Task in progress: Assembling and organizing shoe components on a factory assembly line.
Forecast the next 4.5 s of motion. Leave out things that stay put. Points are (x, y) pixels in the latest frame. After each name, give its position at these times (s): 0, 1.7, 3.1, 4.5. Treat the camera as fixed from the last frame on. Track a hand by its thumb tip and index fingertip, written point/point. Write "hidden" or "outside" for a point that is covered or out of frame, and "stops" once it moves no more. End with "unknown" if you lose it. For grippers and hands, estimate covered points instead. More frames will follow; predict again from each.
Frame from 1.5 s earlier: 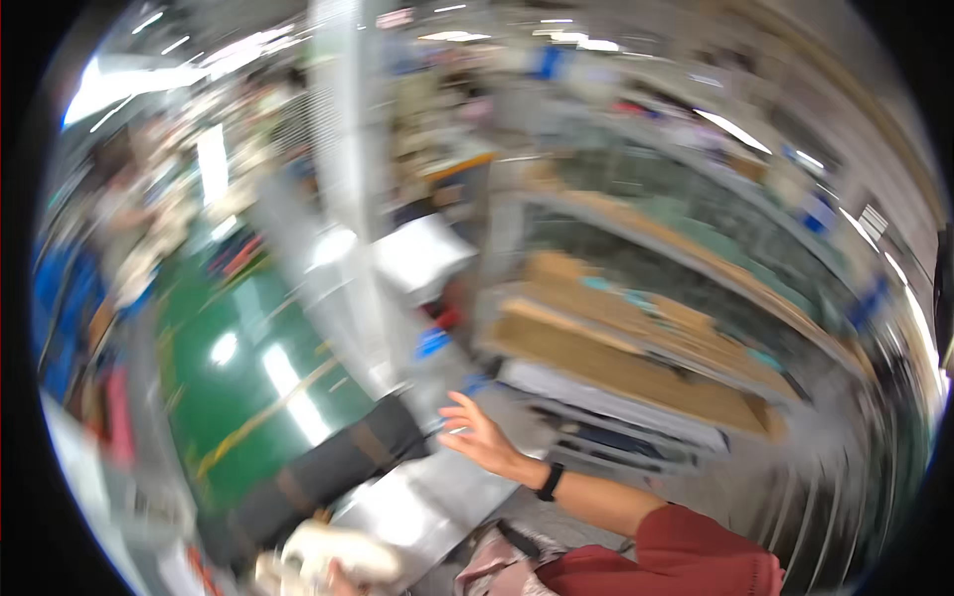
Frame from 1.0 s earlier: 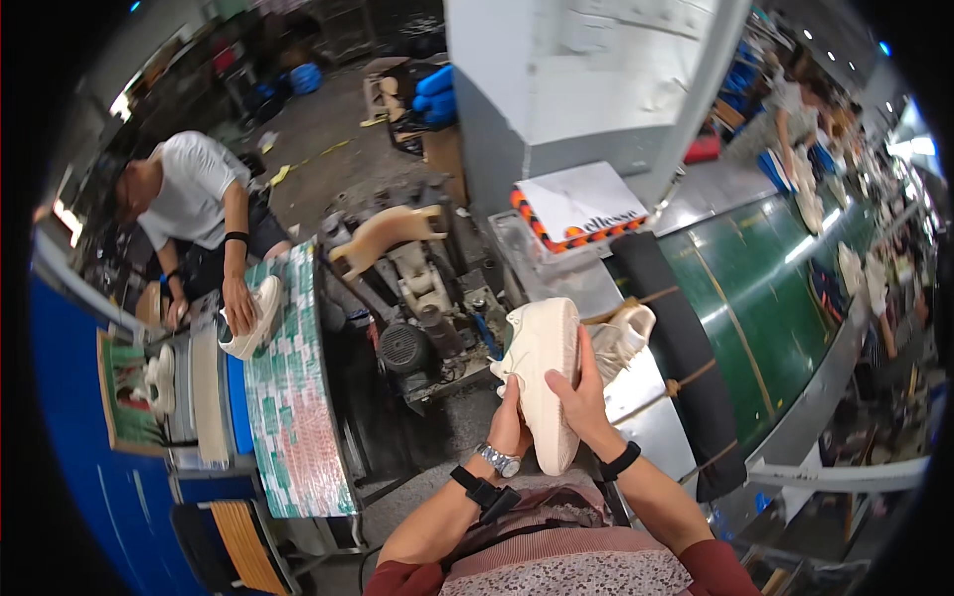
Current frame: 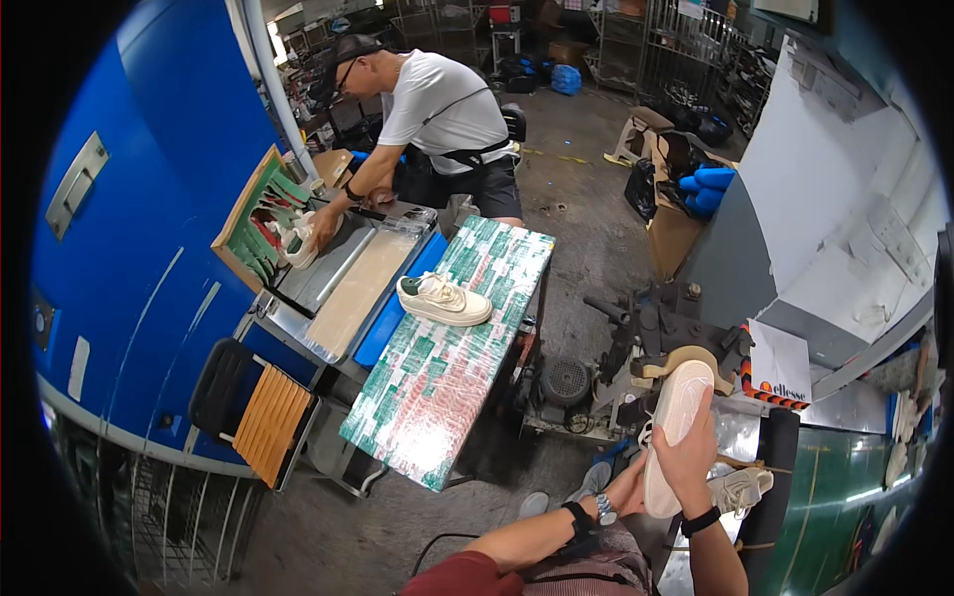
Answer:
cream sneaker: (739, 489) (739, 489) (709, 486) (823, 514)
cream sneaker: (675, 435) hidden (712, 531) (806, 514)
left hand: (648, 451)/(674, 464) (720, 528)/(714, 521) (455, 504)/(453, 509) (454, 371)/(439, 370)

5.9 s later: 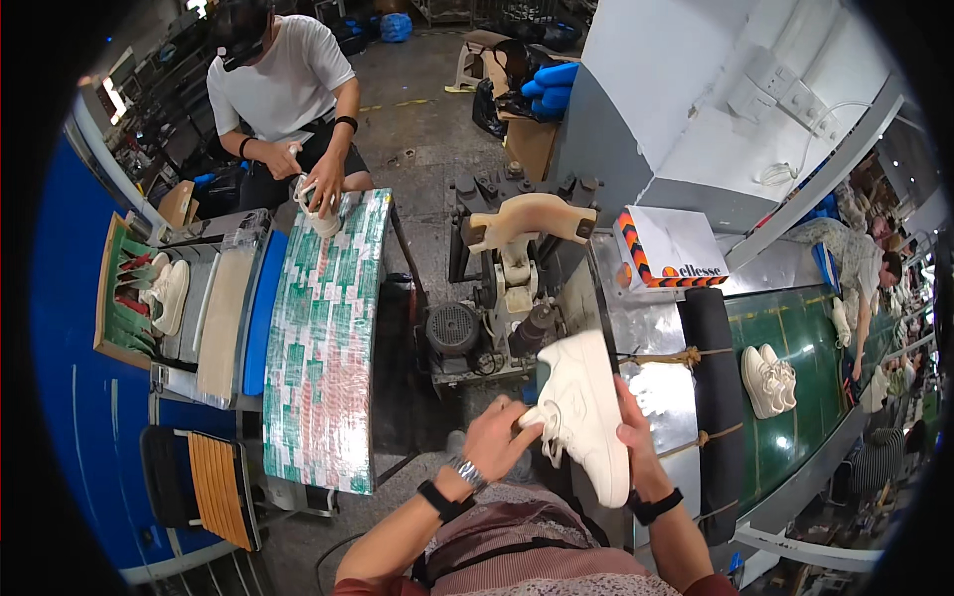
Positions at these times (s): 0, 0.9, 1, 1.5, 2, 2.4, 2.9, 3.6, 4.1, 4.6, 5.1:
cream sneaker: (584, 414) (585, 361) (587, 358) (585, 365) (563, 440) (470, 490) (679, 439) (687, 448) stops
green shoe last: hidden hidden hidden hidden (568, 351) (529, 361) (811, 567) hidden hidden hidden hidden
cream sneaker: (317, 204) (317, 204) (317, 204) (317, 204) (317, 204) (317, 204) (317, 204) (317, 204) (317, 204) (302, 313) (557, 429)
green shoe last: hidden hidden hidden hidden hidden hidden hidden hidden (261, 311) (255, 312) (512, 383)
left hand: (540, 427)/(524, 420) (558, 370)/(564, 361) (559, 371)/(564, 359) (554, 364)/(587, 365) (547, 449)/(556, 455) (451, 507)/(432, 480) (648, 446)/(638, 409) (482, 484)/(469, 474) (284, 339)/(265, 339) (297, 304)/(285, 314) (515, 431)/(501, 423)
right hand: (625, 419)/(601, 385) (576, 371)/(616, 304) (569, 358)/(608, 297) (571, 362)/(620, 312) (647, 422)/(629, 403) (538, 385)/(508, 361) outside/(812, 574) (703, 554)/(706, 543) (563, 502)/(566, 486) (563, 506)/(570, 493) (598, 416)/(551, 403)

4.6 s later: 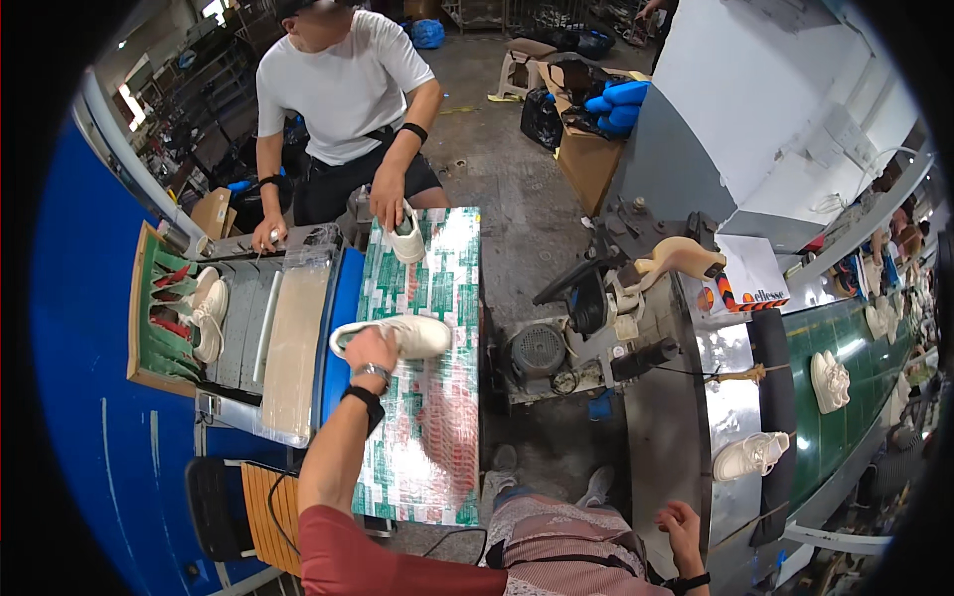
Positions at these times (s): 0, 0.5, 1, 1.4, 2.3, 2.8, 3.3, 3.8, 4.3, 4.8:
cream sneaker: (750, 456) (750, 456) (750, 456) (750, 456) (750, 456) (750, 456) (750, 456) (750, 456) (733, 447) (731, 458)
cream sneaker: (396, 338) (680, 447) (691, 370) (677, 374) (686, 382) (612, 495) (674, 478) (714, 474) (715, 489) (723, 499)
green shoe last: (347, 340) (660, 412) hidden hidden hidden (670, 383) (863, 461) hidden hidden hidden
left hand: (397, 331)/(381, 341) (665, 453)/(650, 448) (661, 382)/(660, 379) (654, 378)/(665, 373) (662, 388)/(688, 381) (601, 513)/(602, 498) (695, 499)/(689, 483) (714, 485)/(725, 467) (549, 499)/(539, 490) (523, 513)/(513, 512)
right hand: (665, 515)/(668, 503) (716, 434)/(674, 424) (716, 386)/(740, 335) (677, 397)/(708, 337) (683, 422)/(729, 370) (667, 380)/(644, 376) (817, 502)/(853, 449) unknown

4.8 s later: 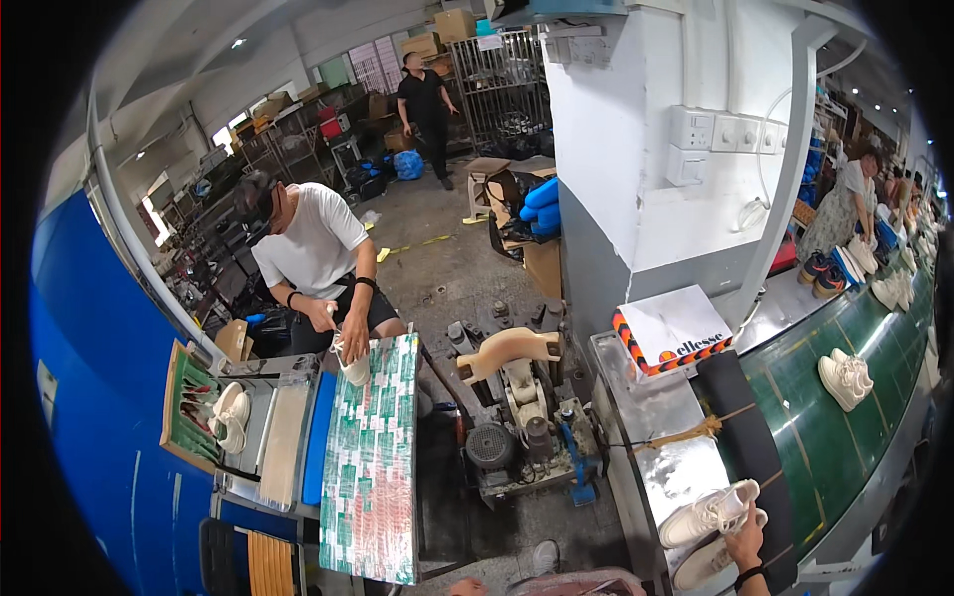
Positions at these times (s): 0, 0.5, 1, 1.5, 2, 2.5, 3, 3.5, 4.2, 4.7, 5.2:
cream sneaker: (707, 514) (727, 501) (852, 445) stops
cream sneaker: (713, 557) (714, 546) (828, 464) stops
cream sneaker: (352, 359) (352, 359) (352, 359) (352, 359) (352, 359) (352, 359) (366, 437) (369, 450) (597, 466) (579, 437) (578, 453)
green shoe last: hidden hidden hidden hidden hidden (312, 442) hidden hidden (550, 428) hidden hidden
left hand: (485, 585)/(480, 585) (497, 577)/(491, 575) (510, 565)/(506, 563) (501, 582)/(495, 585) (531, 567)/(520, 568) (501, 545)/(491, 545) (335, 437)/(317, 445) (354, 445)/(346, 450) (552, 482)/(548, 462) (565, 461)/(566, 450) (556, 468)/(578, 464)
right hand: (733, 535)/(760, 504) (742, 519)/(741, 507) (869, 455)/(868, 458) (706, 527)/(707, 519) (793, 476)/(793, 479) (679, 536)/(676, 532) (645, 563)/(644, 561) (610, 571)/(613, 567) (601, 452)/(608, 417) (541, 440)/(554, 382) (553, 463)/(571, 407)

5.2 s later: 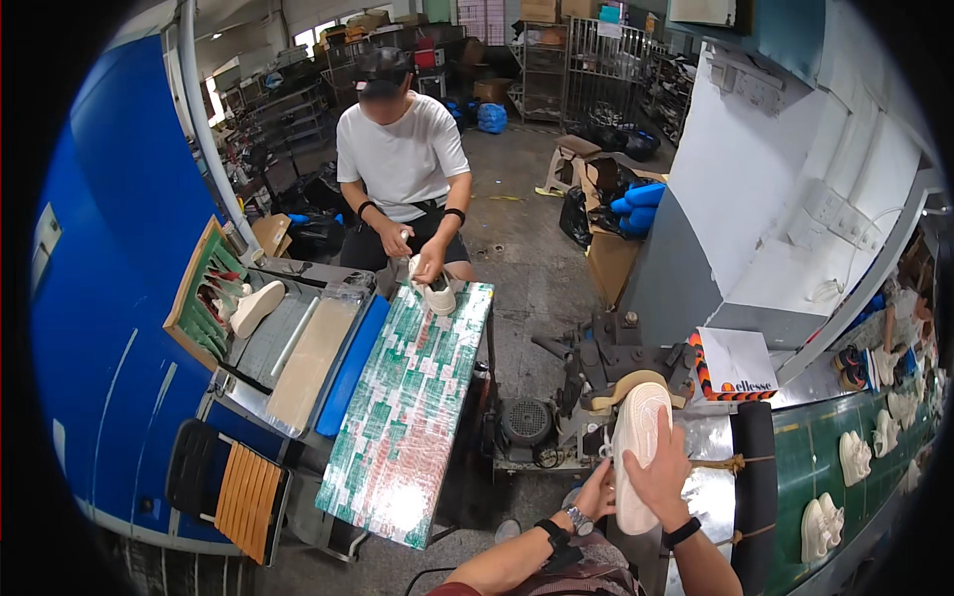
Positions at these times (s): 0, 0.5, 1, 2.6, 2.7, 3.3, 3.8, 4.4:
cream sneaker: (639, 454) (640, 464) (548, 543) (718, 541) stops
left hand: (610, 463)/(625, 464) (621, 459)/(646, 461) (506, 542)/(510, 529) (556, 560)/(555, 544) (540, 558)/(534, 544) (460, 524)/(456, 518) stops
right hand: (631, 459)/(667, 410) (629, 467)/(678, 425) (642, 443)/(613, 435) outside outside (574, 553)/(578, 537) (560, 535)/(563, 521) (543, 540)/(547, 527)

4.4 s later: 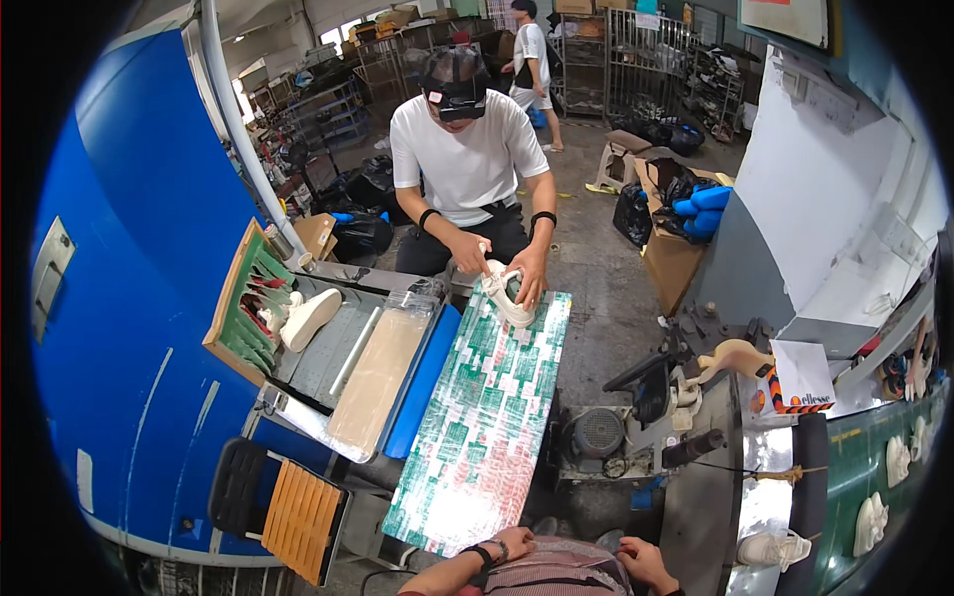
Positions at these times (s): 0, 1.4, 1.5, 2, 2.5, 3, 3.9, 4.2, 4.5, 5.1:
cream sneaker: (508, 295) (508, 295) (508, 295) (508, 295) (508, 295) (476, 362) (662, 511) (728, 525) (726, 465) (723, 477)
left hand: (536, 546)/(530, 540) (535, 543)/(530, 537) (535, 542)/(531, 538) (531, 540)/(526, 538) (521, 513)/(519, 513) (468, 391)/(446, 391) (666, 501)/(651, 495) (705, 528)/(698, 518) (706, 474)/(703, 465) (696, 504)/(700, 506)
right hand: (621, 556)/(624, 543) (616, 563)/(621, 552) (617, 563)/(622, 551) (611, 562)/(616, 552) (617, 564)/(618, 556) (624, 579)/(630, 568) (718, 518)/(679, 518) (762, 507)/(737, 495) (756, 455)/(778, 419) (722, 480)/(763, 424)

